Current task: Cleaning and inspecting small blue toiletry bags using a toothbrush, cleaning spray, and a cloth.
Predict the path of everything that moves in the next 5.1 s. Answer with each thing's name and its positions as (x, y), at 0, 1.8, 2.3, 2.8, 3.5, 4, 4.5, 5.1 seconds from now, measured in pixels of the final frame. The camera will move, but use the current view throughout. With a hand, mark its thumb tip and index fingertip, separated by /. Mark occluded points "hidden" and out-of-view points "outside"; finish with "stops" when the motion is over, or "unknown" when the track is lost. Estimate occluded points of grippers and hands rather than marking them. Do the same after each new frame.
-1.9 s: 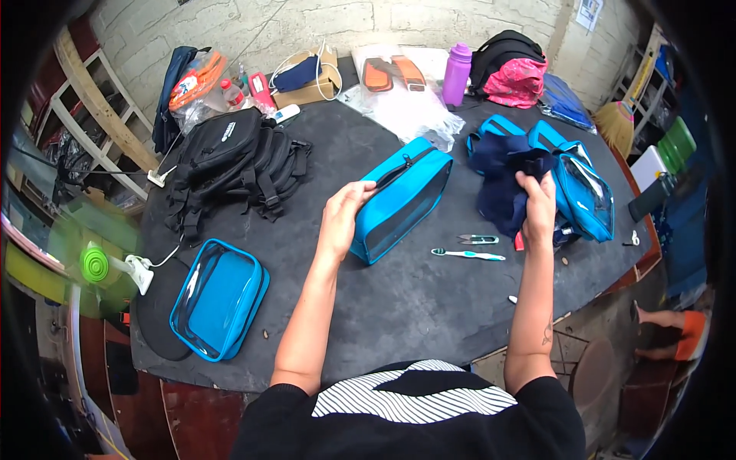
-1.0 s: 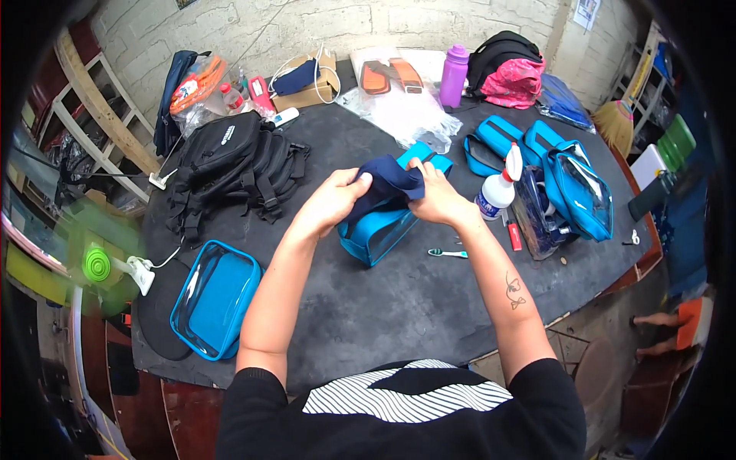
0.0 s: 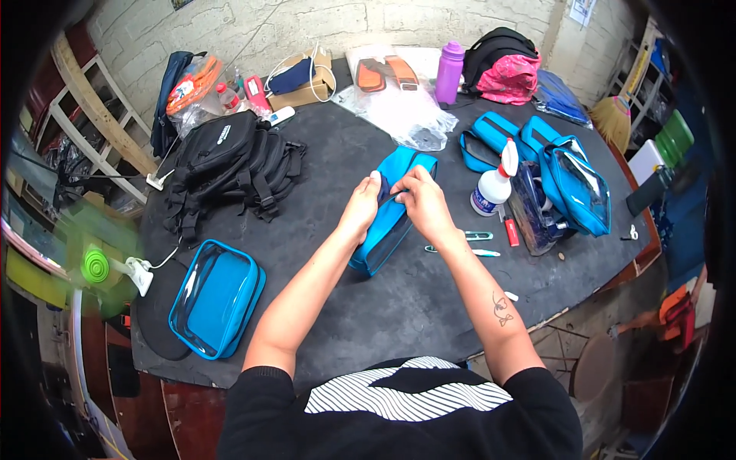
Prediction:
blue toiletry bag with clear window: (392, 213) (399, 215) (380, 205) (386, 186) (362, 224) (351, 207) (359, 205) (366, 200)
navy cleaning cloth: (384, 187) (461, 230) (457, 222) (399, 224) (467, 215) stops
left hand: (370, 168)/(382, 179) (400, 246)/(389, 236) (351, 222)/(351, 206) (335, 194)/(360, 198) (368, 187)/(378, 179) (277, 218)/(279, 210) (274, 218)/(284, 194) (339, 226)/(326, 206)
right hand: (401, 199)/(397, 192) (490, 173)/(477, 177) (487, 195)/(479, 184) (372, 245)/(363, 242) (402, 210)/(392, 173) (403, 193)/(391, 167) (448, 166)/(425, 155) (407, 202)/(414, 176)

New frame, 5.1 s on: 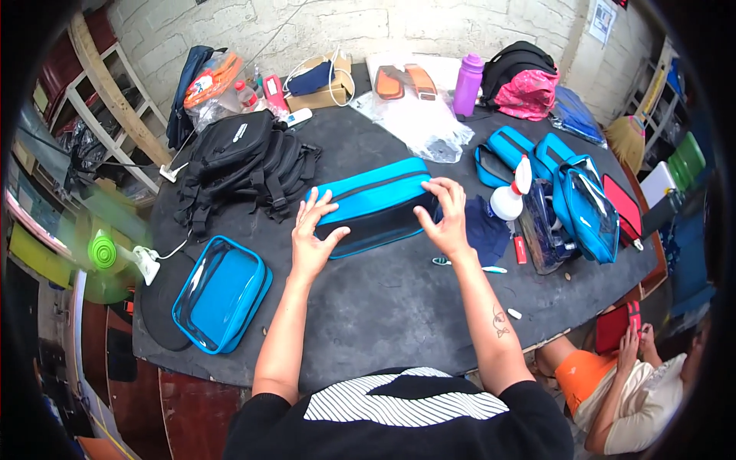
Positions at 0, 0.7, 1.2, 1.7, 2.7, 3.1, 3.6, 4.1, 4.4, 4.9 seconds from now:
blue toiletry bag with clear window: (377, 207) (378, 206) (381, 205) (380, 189) (386, 203) (349, 163) (337, 115) stops
left hand: (348, 231)/(336, 210) (346, 234)/(319, 201) (347, 248)/(313, 205) (312, 207)/(314, 194) (327, 236)/(311, 209) (329, 215)/(308, 193) (348, 150)/(313, 146) (353, 177)/(325, 161) (363, 260)/(351, 239) (361, 267)/(353, 248)
right hand: (418, 211)/(426, 186) (440, 199)/(442, 182) (447, 201)/(438, 186) (460, 181)/(443, 172) (456, 214)/(460, 194) (424, 271)/(428, 252) (420, 271)/(419, 265) (417, 271)/(416, 267) (458, 259)/(458, 251) (608, 236)/(613, 227)

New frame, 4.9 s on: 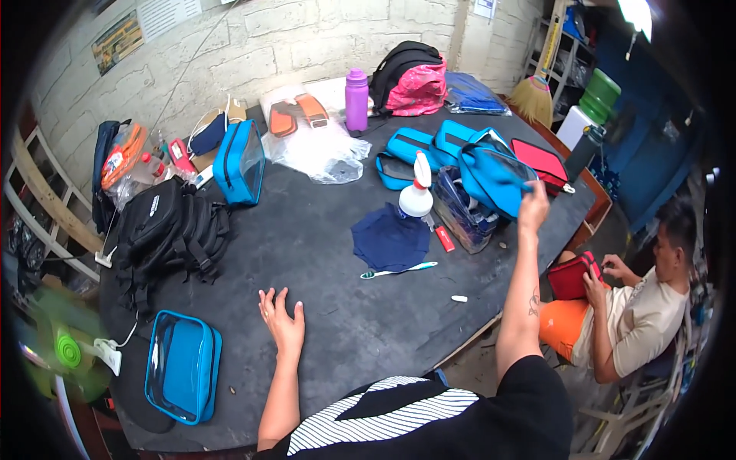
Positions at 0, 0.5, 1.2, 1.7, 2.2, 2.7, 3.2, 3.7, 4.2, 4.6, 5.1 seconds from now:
blue toiletry bag with clear window: (498, 175) (336, 224) (180, 199) (303, 283) (321, 294) (298, 297) (308, 297) (305, 291) (288, 301) (288, 299) (294, 295)
white spray bottle with red trigger: (416, 194) (416, 194) (416, 194) (347, 189) (369, 178) (413, 187) stops
left hand: (298, 305)/(285, 291) (237, 283)/(268, 261) (233, 273)/(204, 248) (264, 298)/(257, 278) (299, 324)/(292, 294) (267, 288)/(262, 269) (293, 294)/(284, 280) (291, 301)/(274, 275) (266, 300)/(247, 286) (265, 299)/(266, 294) (274, 299)/(274, 295)
right hand: (528, 193)/(529, 184) (323, 295)/(306, 291) (236, 146)/(240, 135) (343, 193)/(338, 178) (361, 169)/(368, 160) (419, 176)/(453, 158) (366, 288)/(363, 269) (332, 264)/(338, 245) (398, 284)/(402, 278) (437, 312)/(439, 309) (452, 292)/(452, 288)

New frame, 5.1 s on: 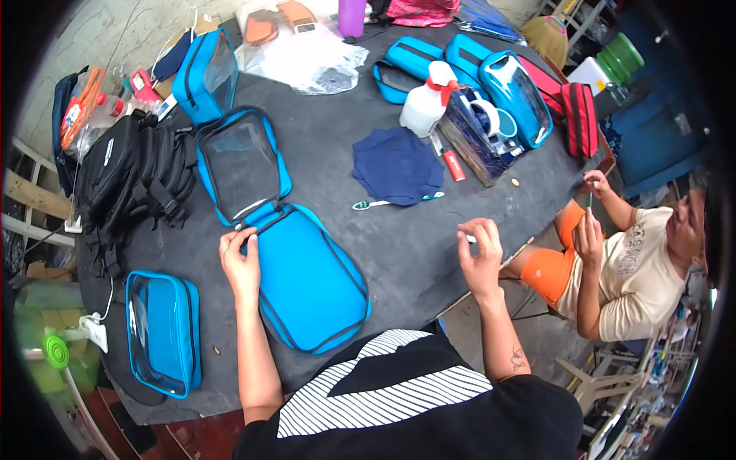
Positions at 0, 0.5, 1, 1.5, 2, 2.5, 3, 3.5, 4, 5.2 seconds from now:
left hand: (253, 237)/(253, 232) (254, 234)/(252, 232) (247, 237)/(246, 234) (250, 237)/(249, 235) (253, 239)/(252, 237) (260, 244)/(260, 235) (266, 240)/(258, 235) (276, 246)/(275, 240) (280, 241)/(281, 238) (260, 245)/(259, 242)
right hand: (464, 233)/(465, 230) (415, 183)/(424, 174) (443, 188)/(453, 175) (574, 194)/(584, 191) (469, 175)/(469, 171) (410, 201)/(410, 195) (312, 218)/(319, 202) (305, 229)/(329, 208) (308, 225)/(331, 208) (578, 238)/(603, 242)

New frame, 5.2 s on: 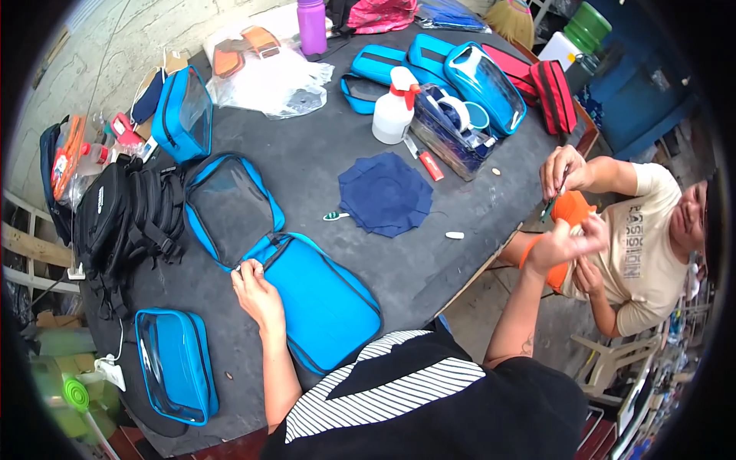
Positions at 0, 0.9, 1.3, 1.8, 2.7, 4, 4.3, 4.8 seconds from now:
green thread snips: (550, 207) (550, 207) (459, 202) (332, 223) (277, 260) (279, 224) (280, 251) hidden
left hand: (256, 271)/(254, 267) (255, 269)/(254, 268) (258, 272)/(258, 268) (261, 267)/(261, 266) (246, 265)/(248, 268) (262, 261)/(260, 253) stops
right hand: (563, 220)/(588, 219) (552, 211)/(555, 206) (462, 216)/(474, 202) (343, 231)/(343, 216) (283, 263)/(286, 254) (280, 247)/(279, 211) (284, 255)/(289, 246) (280, 252)/(283, 243)

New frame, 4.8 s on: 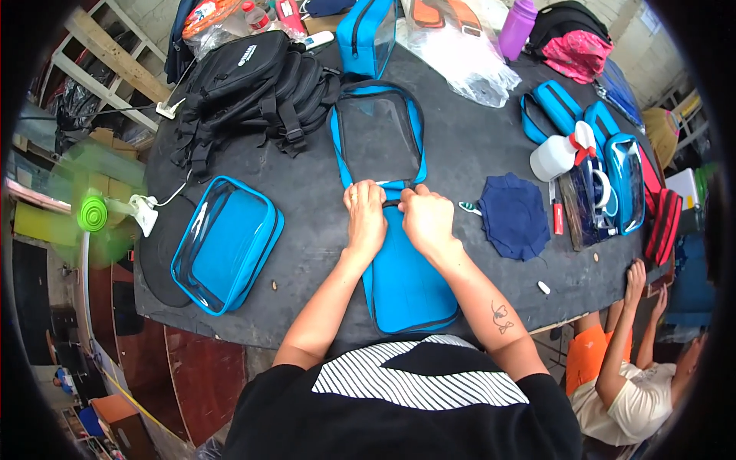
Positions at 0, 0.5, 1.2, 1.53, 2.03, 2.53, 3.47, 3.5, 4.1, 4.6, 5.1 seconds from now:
blue toiletry bag with clear window: (392, 212) (387, 213) (392, 206) (395, 205) (401, 201) (403, 200) (402, 199) (403, 200) (407, 200) (401, 197) (400, 197)
green thread snips: hidden hidden (420, 177) (420, 167) (428, 163) (428, 162) (509, 195) stops
red lighter: (558, 219) (558, 219) (558, 219) (558, 219) (558, 219) (558, 219) (557, 212) (558, 213) (449, 196) (412, 205) (405, 204)
left hand: (374, 202)/(379, 198) (372, 205)/(378, 197) (229, 305)/(206, 308) (372, 201)/(367, 198) (385, 192)/(372, 188) (390, 188)/(370, 183) (383, 193)/(376, 172) (384, 195)/(381, 168) (388, 188)/(383, 171) (386, 184)/(384, 170) (378, 166)/(387, 169)
right hand: (401, 207)/(408, 201) (393, 211)/(398, 206) (403, 198)/(414, 170) (414, 195)/(423, 174) (418, 191)/(434, 169) (419, 189)/(433, 169) (550, 221)/(558, 214) (552, 221)/(562, 215) (434, 195)/(440, 191) (402, 205)/(415, 198) (400, 205)/(414, 198)

